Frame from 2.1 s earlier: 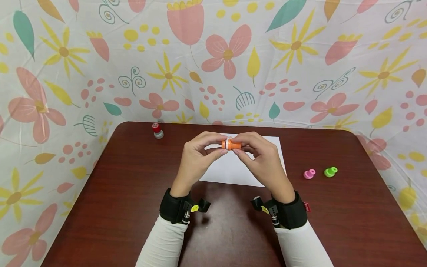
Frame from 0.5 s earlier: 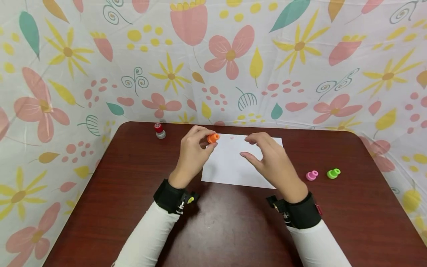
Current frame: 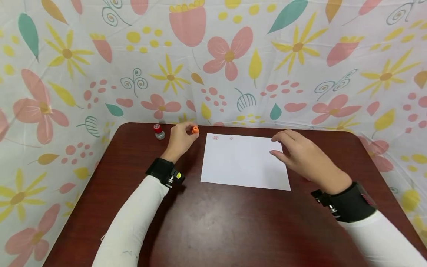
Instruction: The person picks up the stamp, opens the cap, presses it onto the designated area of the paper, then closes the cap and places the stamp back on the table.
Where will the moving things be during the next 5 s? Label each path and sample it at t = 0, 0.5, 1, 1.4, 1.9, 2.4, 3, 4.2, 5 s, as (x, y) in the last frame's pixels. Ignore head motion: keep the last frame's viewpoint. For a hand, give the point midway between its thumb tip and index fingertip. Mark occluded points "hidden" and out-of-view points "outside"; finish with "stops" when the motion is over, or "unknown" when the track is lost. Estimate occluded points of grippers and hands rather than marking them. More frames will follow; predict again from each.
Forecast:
pink stamp: (311, 176) (311, 176) (311, 176) (311, 176) (311, 176) (311, 176) (311, 174) (280, 145) (251, 150)
left hand: (204, 131) (199, 130) (199, 132) (199, 131) (197, 131) (208, 148) (213, 161) (230, 146) (252, 148)
right hand: (279, 148) (294, 150) (297, 151) (302, 154) (312, 166) (313, 174) (313, 175) (284, 148) (255, 151)

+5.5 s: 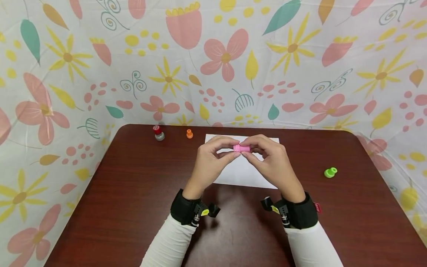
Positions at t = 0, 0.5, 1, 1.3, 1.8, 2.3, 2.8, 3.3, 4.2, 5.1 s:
pink stamp: (244, 148) (245, 147) (251, 140) (252, 135) (248, 133) (243, 136) (243, 137) (243, 138) (243, 138) (253, 126)
pink stamp cap: (236, 148) (230, 146) (218, 139) (215, 138) stops
left hand: (246, 148) (240, 145) (227, 139) (225, 138) stops
right hand: (248, 151) (250, 149) (256, 141) (256, 137) (252, 135) (250, 136) (252, 137) (252, 137) (253, 137) (256, 128)

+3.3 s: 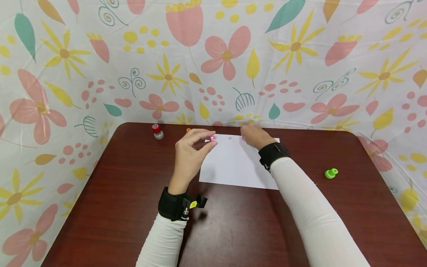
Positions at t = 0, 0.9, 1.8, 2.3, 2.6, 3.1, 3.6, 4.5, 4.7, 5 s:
pink stamp: (244, 138) (243, 138) (254, 126) (252, 136) (249, 140) (240, 145) (240, 148) (229, 148) (214, 148) (191, 146)
pink stamp cap: (213, 138) (212, 138) (214, 138) (217, 139) (223, 142) (228, 145) (231, 148) hidden hidden hidden
left hand: (223, 138) (223, 138) (223, 137) (228, 139) (233, 142) (238, 145) (243, 148) (236, 146) (222, 148) (199, 146)
right hand: (253, 137) (254, 137) (257, 128) (257, 137) (254, 142) (248, 148) (245, 150) (241, 149) (244, 147) (252, 146)

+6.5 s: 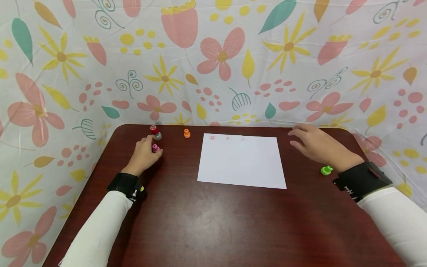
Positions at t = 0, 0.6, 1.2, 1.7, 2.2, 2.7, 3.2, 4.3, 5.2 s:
green stamp: (326, 170) (326, 170) (326, 171) (316, 151) (287, 143) (259, 144) (246, 149) stops
green stamp cap: hidden hidden hidden hidden hidden (252, 145) (239, 150) stops
left hand: (165, 144) (187, 152) (202, 165) (206, 159) (219, 150) (235, 145) (246, 149) stops
right hand: (297, 140) (325, 156) (331, 168) (318, 152) (288, 145) (265, 147) (253, 152) (249, 154) (250, 154)

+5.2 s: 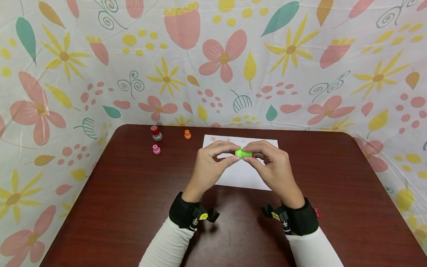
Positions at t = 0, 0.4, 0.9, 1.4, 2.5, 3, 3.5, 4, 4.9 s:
green stamp: (246, 154) (256, 148) (265, 138) (266, 136) (263, 141) (264, 140) (263, 141) (265, 139) (260, 132)
green stamp cap: (237, 153) (230, 149) (224, 145) (223, 145) (221, 144) (216, 141) (215, 142) (214, 140) (218, 142)
left hand: (246, 154) (239, 149) (233, 144) (232, 144) (229, 143) (225, 142) (225, 141) (223, 140) (227, 142)
right hand: (250, 156) (260, 149) (270, 141) (270, 138) (271, 141) (270, 141) (271, 141) (269, 142) (265, 134)

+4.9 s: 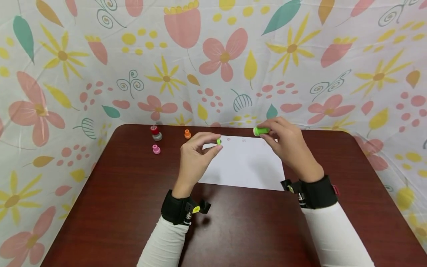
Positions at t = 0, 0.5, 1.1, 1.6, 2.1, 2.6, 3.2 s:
green stamp: (261, 131) (246, 146) (242, 149) (239, 148) (239, 149) (205, 148) (184, 146)
green stamp cap: (219, 142) (227, 145) (234, 149) (231, 148) hidden hidden hidden
left hand: (228, 142) (236, 145) (243, 149) (242, 147) (244, 149) (215, 148) (192, 147)
right hand: (266, 133) (252, 147) (247, 151) (244, 151) (247, 150) (257, 150) (277, 149)

